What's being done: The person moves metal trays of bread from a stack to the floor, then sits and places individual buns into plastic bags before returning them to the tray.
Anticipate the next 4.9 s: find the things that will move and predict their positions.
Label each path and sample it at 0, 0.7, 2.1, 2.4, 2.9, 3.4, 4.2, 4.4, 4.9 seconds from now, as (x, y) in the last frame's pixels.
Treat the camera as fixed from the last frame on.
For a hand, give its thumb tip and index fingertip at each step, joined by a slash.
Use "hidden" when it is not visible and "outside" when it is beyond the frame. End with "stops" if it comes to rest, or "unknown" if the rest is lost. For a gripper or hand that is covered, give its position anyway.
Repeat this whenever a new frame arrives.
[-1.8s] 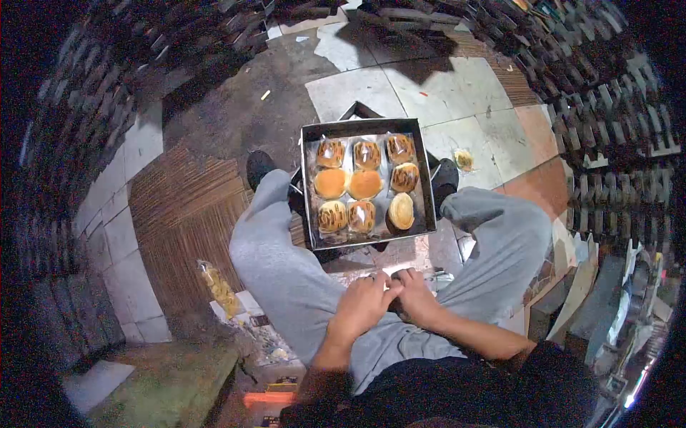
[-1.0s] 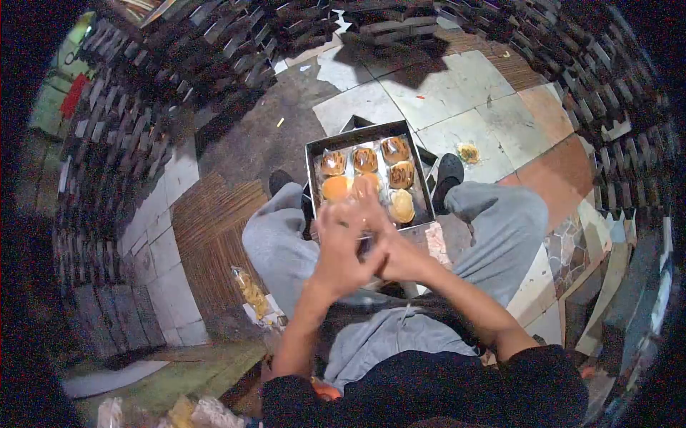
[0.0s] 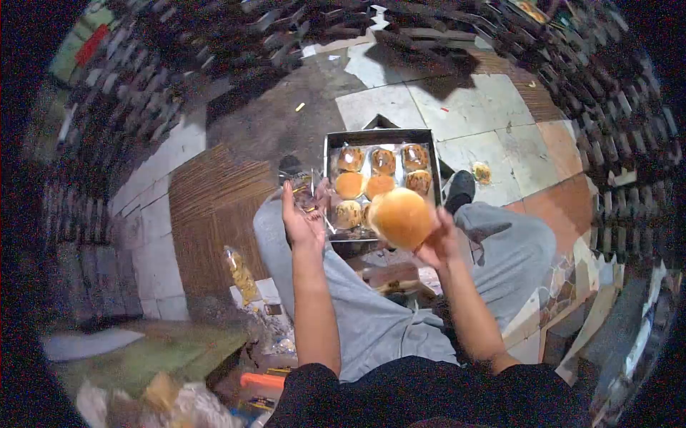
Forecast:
round golden bun: (402, 218) (349, 209) (325, 252) (335, 253) (338, 242) (412, 214) stops
clear printed plastic bag: (307, 195) (347, 202) (331, 249) (335, 252) (338, 242) (412, 214) stops
clear printed plastic bag: hidden hidden hidden hidden hidden hidden (390, 275) (395, 277) (291, 182)
left hand: (285, 184)/(300, 178) (303, 205)/(327, 187) (281, 262)/(280, 263) (279, 234)/(273, 239) (335, 279)/(320, 257) (290, 290)/(266, 274) (384, 263)/(381, 258) (392, 269)/(398, 252) (270, 171)/(280, 163)
right hand: (431, 217)/(410, 202) (361, 250)/(344, 222) (348, 239)/(349, 233) (328, 212)/(332, 211) (356, 225)/(346, 231) (426, 215)/(432, 217) (413, 271)/(406, 256) (401, 292)/(392, 258) (358, 215)/(358, 202)

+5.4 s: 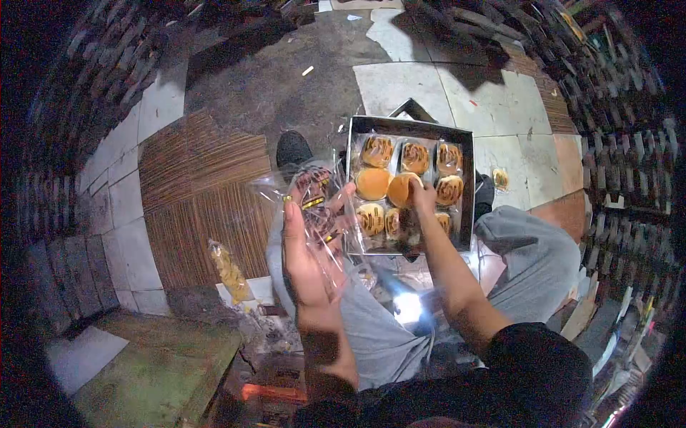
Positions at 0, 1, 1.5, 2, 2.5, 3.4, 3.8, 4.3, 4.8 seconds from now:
round golden bun: (403, 190) (424, 303) (422, 254) (432, 233) (386, 308) (362, 284) (370, 277) (416, 191) (416, 191)
clear printed plastic bag: (313, 209) (361, 215) (404, 218) (423, 222) (380, 298) (363, 274) (368, 275) (416, 191) (416, 191)
left hand: (281, 206)/(313, 176) (344, 261)/(368, 220) (370, 259)/(397, 231) (401, 252)/(420, 225) (362, 359)/(376, 327) (349, 345)/(334, 349) (390, 342)/(372, 325) (433, 303)/(425, 293) (445, 312)/(430, 300)
right hand: (411, 181)/(413, 190) (452, 343)/(467, 320) (435, 311)/(429, 295) (440, 330)/(437, 316) (444, 338)/(444, 331) (425, 274)/(425, 277) (407, 287)/(394, 284) (438, 247)/(442, 243) (446, 328)/(439, 320)

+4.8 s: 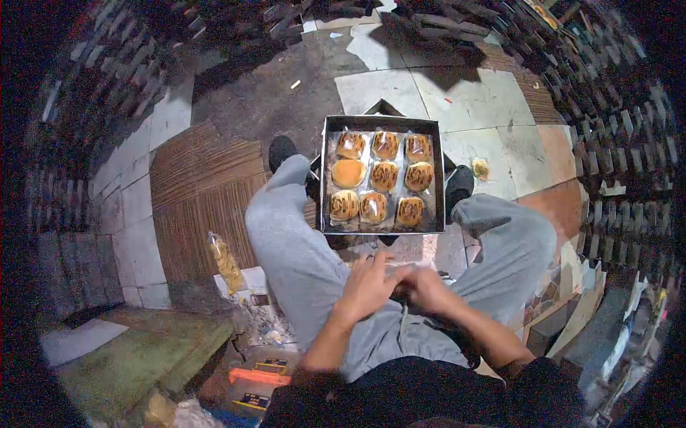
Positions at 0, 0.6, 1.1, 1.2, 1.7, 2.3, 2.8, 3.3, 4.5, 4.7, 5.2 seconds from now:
round golden bun: (348, 173) (348, 173) hidden hidden hidden (378, 250) (392, 246) (330, 220) (414, 238) (316, 231) (281, 297)
clear printed plastic bag: hidden (415, 306) (261, 153) (251, 144) (240, 136) (314, 184) (323, 199) (307, 203) (413, 241) (318, 229) (292, 283)
left hand: (400, 270)/(388, 261) (419, 282)/(421, 247) (285, 147)/(284, 142) (295, 145)/(297, 138) (305, 137)/(310, 129) (287, 173)/(316, 158) (288, 196)/(313, 175) (295, 208)/(334, 177) (358, 224)/(393, 195) (285, 233)/(319, 200) (286, 267)/(277, 256)
right hand: (408, 292)/(399, 283) (396, 293)/(396, 243) (348, 174)/(348, 164) (347, 168)/(348, 158) (343, 158)/(345, 152) (394, 274)/(386, 226) (426, 252)/(417, 234) (368, 258)/(346, 230) (400, 294)/(395, 280) (389, 323)/(384, 313) (336, 269)/(334, 258)

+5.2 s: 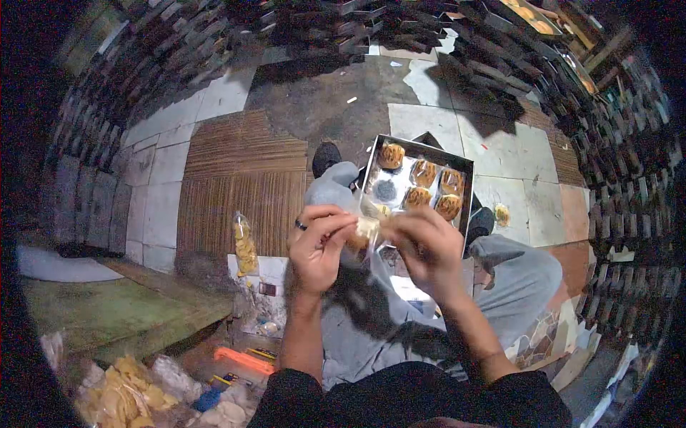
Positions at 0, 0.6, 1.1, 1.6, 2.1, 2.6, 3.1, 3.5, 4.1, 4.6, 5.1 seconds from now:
square metal baking tray: (416, 196) (416, 196) (416, 196) (416, 196) (416, 196) (413, 203) (419, 193) (568, 189) (534, 273) (514, 268) (520, 258)
round golden bun: (435, 236) (435, 236) (435, 236) (435, 236) (435, 236) (435, 236) (428, 233) (561, 232) (532, 275) (515, 276) hidden
round golden bun: (417, 199) (417, 199) (417, 199) (417, 199) (417, 199) (417, 199) (423, 192) (583, 193) (549, 268) (530, 263) hidden
round golden bun: (362, 233) (397, 263) (388, 266) (376, 245) (457, 233) (398, 164) (410, 172) (602, 166) (573, 237) (552, 234) hidden
clear printed plastic bag: (435, 236) (435, 236) (435, 236) (435, 236) (435, 236) (435, 236) (428, 233) (561, 232) (532, 275) (515, 276) hidden
clear printed plastic bag: (417, 199) (417, 199) (417, 199) (417, 199) (417, 199) (417, 199) (423, 192) (583, 193) (549, 268) (530, 263) hidden
clear printed plastic bag: (367, 230) (399, 261) (388, 262) (376, 245) (457, 233) (398, 164) (410, 172) (602, 166) (573, 237) (552, 234) hidden
left hand: (348, 229)/(345, 217) (365, 236)/(355, 238) (351, 221)/(340, 226) (360, 271)/(350, 258) (286, 290)/(254, 274) (339, 250)/(294, 222) (359, 254)/(319, 228) (364, 254)/(330, 223) (398, 259)/(393, 239) (412, 301)/(413, 292) (408, 305)/(407, 298)
right hand: (395, 236)/(396, 226) (421, 223)/(415, 225) (403, 213)/(403, 213) (385, 234)/(373, 240) (443, 226)/(443, 227) (454, 231)/(461, 237) (463, 242)/(460, 246) (581, 281)/(575, 283) (532, 310)/(534, 311) (522, 297)/(524, 297) (523, 286)/(530, 273)

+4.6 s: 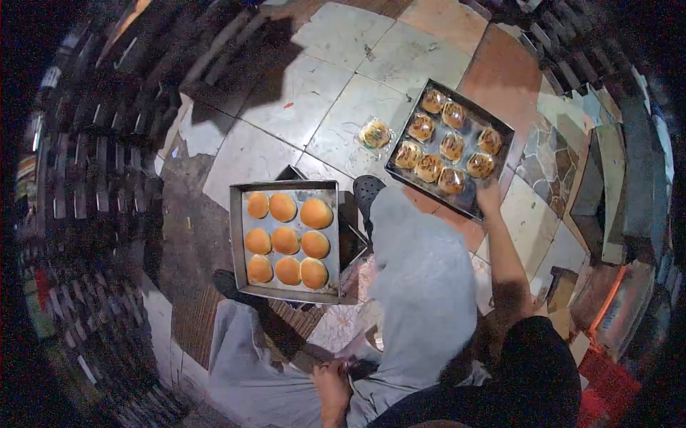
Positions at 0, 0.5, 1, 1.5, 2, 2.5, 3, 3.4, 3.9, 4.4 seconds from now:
square metal baking tray: (450, 150) (443, 131) stops
round golden bun: (259, 269) (259, 269) (259, 269) (259, 269) (259, 269) (259, 269) (251, 280) (255, 364) (254, 410) (240, 361)
clear printed plastic bag: hidden hidden (317, 414) (322, 411) (262, 418) (194, 365) (185, 359) (203, 349) (243, 365) (230, 372)
left hand: (345, 370)/(341, 361) (343, 378)/(337, 374) (311, 385)/(308, 381) (321, 390)/(314, 383) (290, 406)/(269, 395) (187, 375)/(186, 360) (182, 370)/(179, 352) (192, 362)/(191, 349) (225, 378)/(226, 354) (242, 357)/(242, 338)
right hand: (484, 186)/(486, 179) (364, 384)/(352, 376) (328, 395)/(307, 392) (337, 408)/(323, 400) (299, 407)/(261, 392) (253, 298)/(254, 287) (247, 289)/(252, 270) (262, 373)/(256, 354) (273, 406)/(250, 406) (271, 381)/(243, 374)

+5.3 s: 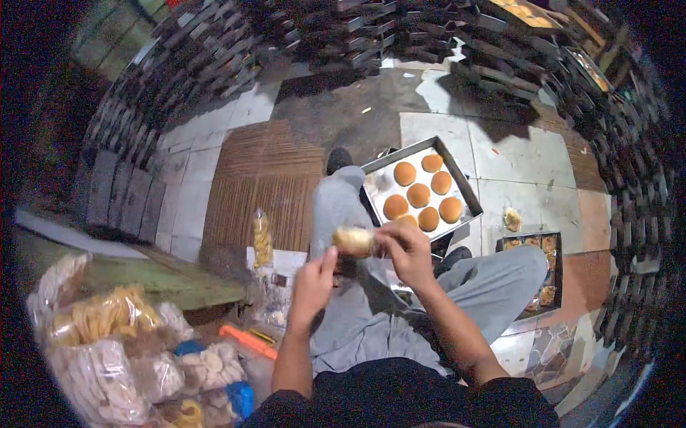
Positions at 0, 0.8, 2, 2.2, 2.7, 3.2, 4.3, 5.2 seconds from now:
round golden bun: (354, 241) (338, 229) (407, 204) (394, 187) (384, 184) stops
clear printed plastic bag: (355, 243) (340, 228) (407, 203) (394, 187) (384, 184) stops
clear printed plastic bag: hidden hidden hidden hidden hidden (418, 222) (395, 185) (341, 146)
left hand: (333, 251)/(341, 253) (315, 226)/(313, 225) (385, 270)/(390, 258) (386, 286)/(390, 279) (396, 284)/(394, 269) (415, 225)/(423, 214) (399, 189)/(392, 167) (327, 140)/(336, 136)
right hand: (381, 240)/(380, 234) (376, 221)/(378, 220) (436, 198)/(412, 192) (413, 185)/(399, 186) (406, 281)/(400, 271) (425, 255)/(429, 232) (376, 235)/(397, 186) (408, 174)/(414, 173)

